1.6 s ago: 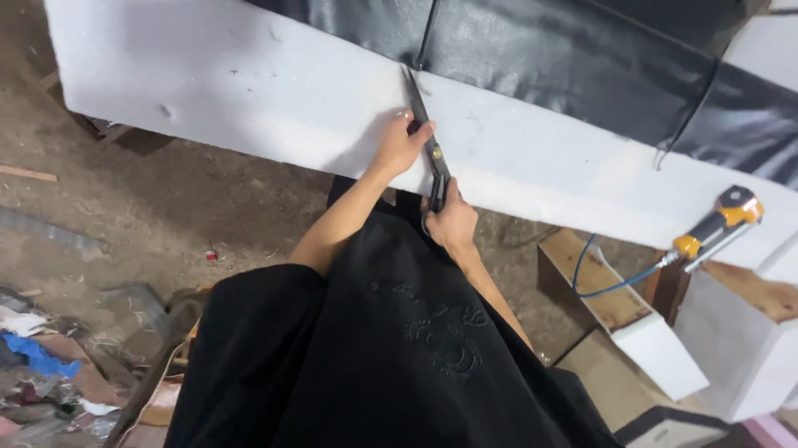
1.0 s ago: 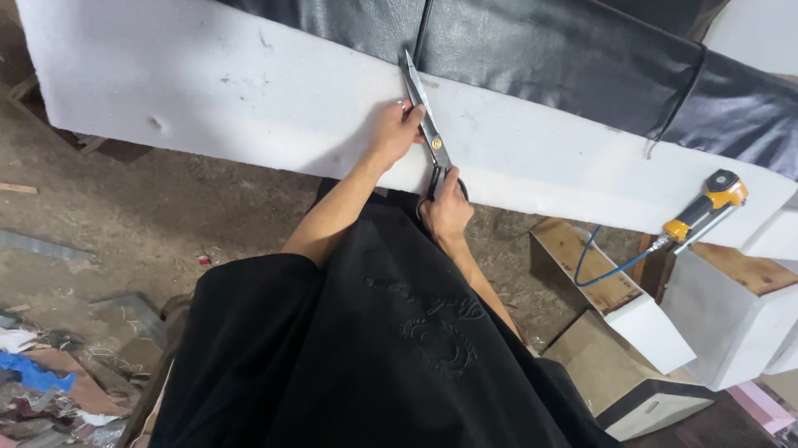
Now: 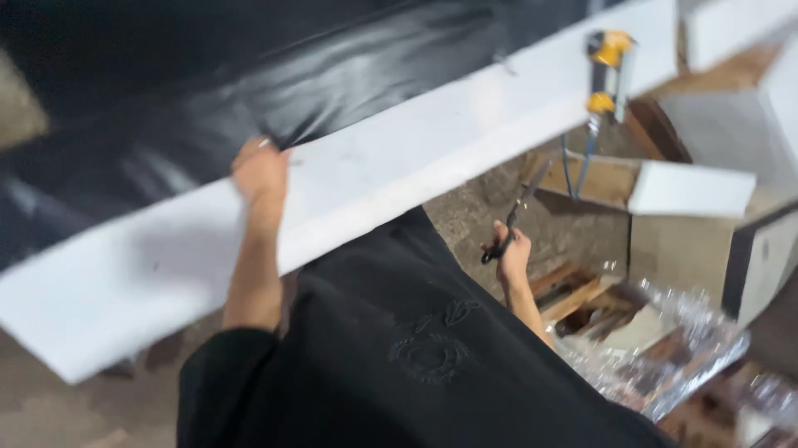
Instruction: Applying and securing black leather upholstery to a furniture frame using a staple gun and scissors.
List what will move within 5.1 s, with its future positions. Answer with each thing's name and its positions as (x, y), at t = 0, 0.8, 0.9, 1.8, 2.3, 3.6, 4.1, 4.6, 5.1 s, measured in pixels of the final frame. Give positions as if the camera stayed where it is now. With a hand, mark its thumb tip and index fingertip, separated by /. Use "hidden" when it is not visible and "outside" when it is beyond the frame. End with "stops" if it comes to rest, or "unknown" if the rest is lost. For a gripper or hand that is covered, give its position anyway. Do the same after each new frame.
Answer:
large black-handled scissors: (515, 214) (575, 83) (577, 79) (572, 75) stops
black leather upholstery cover: (337, 81) (409, 58) (409, 58) (434, 35) (433, 36) (438, 31) (426, 36) (428, 33) (437, 50)
left hand: (289, 154)/(268, 150) (487, 87)/(480, 54) (494, 75)/(490, 37) outside/(494, 30) (503, 10)/(494, 26) (525, 25)/(514, 39) (522, 39)/(516, 50) (526, 36)/(519, 38) outside
right hand: (500, 224)/(498, 237) (555, 118)/(576, 102) (552, 116)/(572, 100) (524, 40)/(529, 57) (543, 62)/(546, 72) (544, 62)/(545, 76) (539, 63)/(526, 73) (521, 50)/(520, 54) (521, 16)/(502, 34)

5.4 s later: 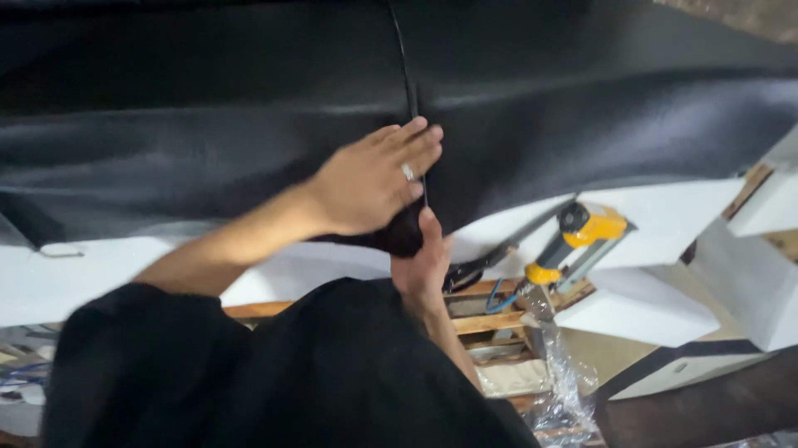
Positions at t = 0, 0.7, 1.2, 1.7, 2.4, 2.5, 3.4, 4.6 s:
black leather upholstery cover: (324, 124) (337, 118) (316, 120) (311, 119) (401, 134) (399, 134) (354, 104) (297, 115)
left hand: (419, 170)/(433, 128) (428, 47)/(424, 42) (455, 136)/(445, 75) (449, 173)/(445, 114) outside (386, 0)/outside (377, 23)/(362, 26) (416, 187)/(402, 195)
right hand: (427, 214)/(426, 185) (420, 202)/(423, 194) (427, 191)/(417, 190) (427, 205)/(408, 209) (435, 196)/(420, 221) (430, 200)/(416, 226) (409, 195)/(398, 222) (416, 213)/(400, 228)

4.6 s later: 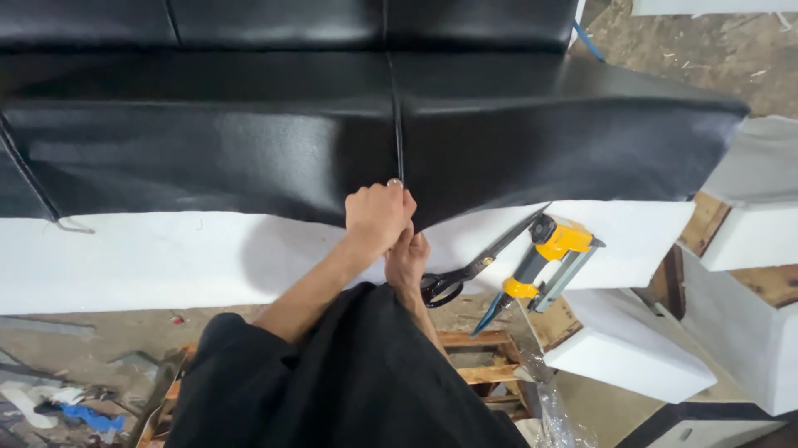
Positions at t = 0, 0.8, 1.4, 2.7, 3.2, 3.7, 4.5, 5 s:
yellow pneumatic staple gun: (549, 255) (549, 255) (549, 255) (549, 255) (571, 259) (446, 280) (410, 263) (400, 279)
black leather upholstery cover: (312, 131) (318, 144) (324, 152) (316, 142) (323, 151) (319, 152) (317, 153) (292, 150)
left hand: (407, 194)/(395, 203) (407, 200)/(397, 206) (411, 106)/(398, 97) (400, 212)/(414, 172) (400, 208)/(412, 167) (398, 207)/(412, 168) (387, 203)/(404, 173) (375, 206)/(385, 163)
right hand: (407, 225)/(392, 239) (403, 231)/(393, 243) (401, 229)/(393, 251) (501, 264)/(522, 254) (546, 266)/(590, 259) (430, 306)/(458, 290) (390, 282)/(404, 268) (403, 276)/(393, 263)

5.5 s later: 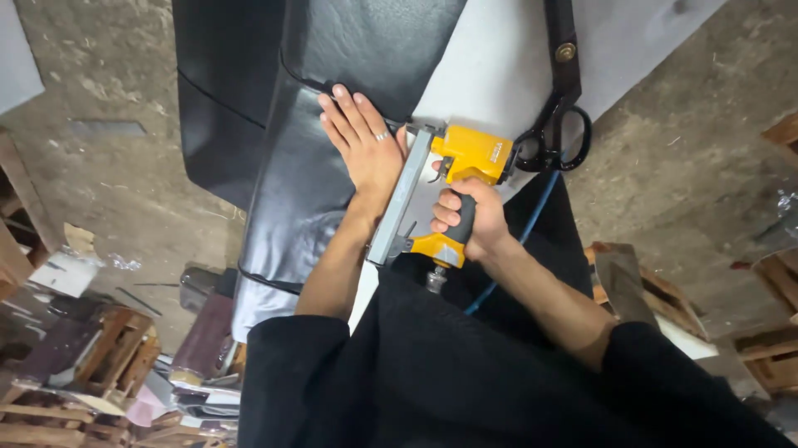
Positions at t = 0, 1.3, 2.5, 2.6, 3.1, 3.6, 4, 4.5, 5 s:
yellow pneumatic staple gun: (455, 184) (491, 186) (419, 190) stops
black leather upholstery cover: (312, 162) (287, 199) (257, 282) (255, 279) (250, 255) (261, 239) (256, 239) (245, 244) (284, 212)
left hand: (405, 125)/(355, 92) (398, 135)/(351, 89) (283, 317)/(274, 314) (279, 317)/(273, 314) (282, 315)/(281, 310) (268, 301)/(282, 303) (268, 307)/(276, 311) (262, 310)/(267, 316) (285, 300)/(288, 305)
right hand: (457, 182)/(438, 170) (466, 230)/(477, 198) (277, 295)/(292, 302) (280, 294)/(298, 302) (297, 308)/(314, 322) (319, 314)/(334, 327) (320, 334)/(337, 343) (305, 356)/(323, 365) (368, 300)/(373, 295)

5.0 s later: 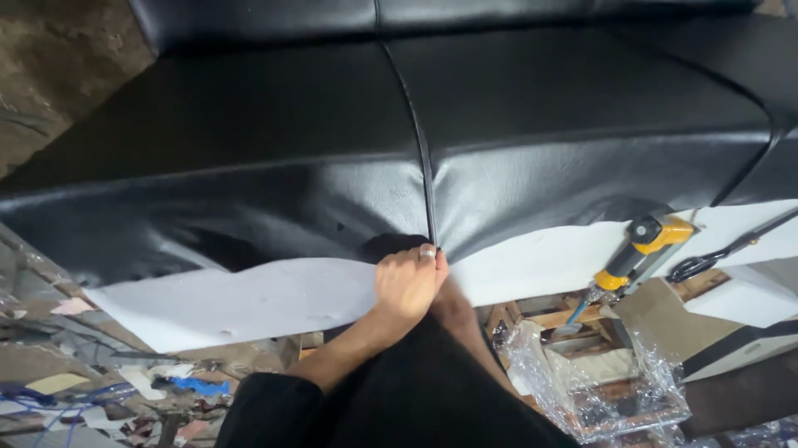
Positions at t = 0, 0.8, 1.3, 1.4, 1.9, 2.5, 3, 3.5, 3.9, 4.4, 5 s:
black leather upholstery cover: (486, 149) (489, 162) (472, 181) (476, 178) (494, 153) (492, 155) (486, 157) (486, 168) (486, 165) (481, 164) (476, 176)
left hand: (441, 253)/(429, 260) (402, 46)/(378, 47) (402, 69)/(391, 65) (413, 82)/(398, 80) (439, 134)/(420, 143) (434, 186)/(431, 154) (443, 208)/(434, 205) (443, 233)/(433, 222) (423, 238)/(428, 201) (420, 235)/(423, 160) (426, 230)/(419, 157)
right hand: (440, 296)/(434, 291) (429, 291)/(439, 280) (435, 315)/(442, 305) (435, 300)/(441, 287) (434, 252)/(420, 275) (437, 255)/(416, 273) (428, 260)/(412, 268) (417, 252)/(411, 253) (425, 239)/(408, 250) (418, 238)/(405, 253) (417, 235)/(402, 251)

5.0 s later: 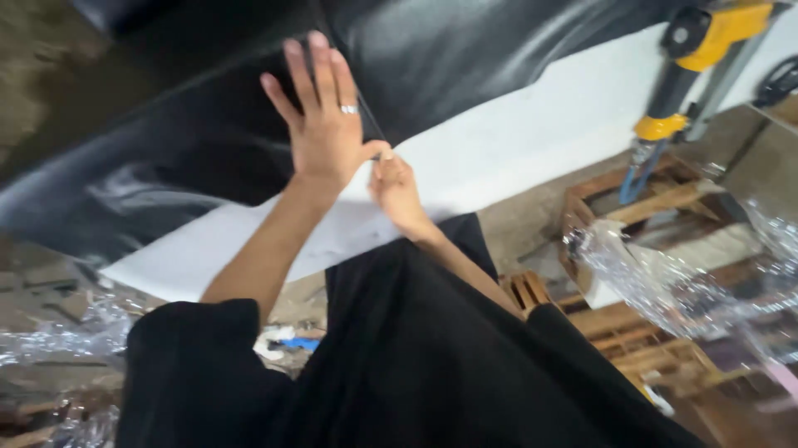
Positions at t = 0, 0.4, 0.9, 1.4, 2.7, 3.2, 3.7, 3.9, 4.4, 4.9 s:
yellow pneumatic staple gun: (698, 65) (698, 65) (698, 65) (694, 59) hidden hidden hidden (624, 257) (477, 241) (444, 226)
black leather upholstery cover: (424, 62) (399, 73) (386, 84) (387, 93) (465, 17) outside outside (399, 58) (275, 144) (442, 95)
left hand: (386, 147)/(330, 60) (383, 151)/(330, 72) (375, 151)/(331, 88) (379, 149)/(336, 91) (392, 141)/(352, 69) (381, 146)/(338, 74) (380, 145)/(335, 69) (372, 142)/(326, 77) (378, 146)/(346, 97) (403, 151)/(374, 79)
right hand: (388, 157)/(379, 179) (384, 150)/(368, 174) (603, 102)/(667, 84) (655, 70)/(720, 50) unknown

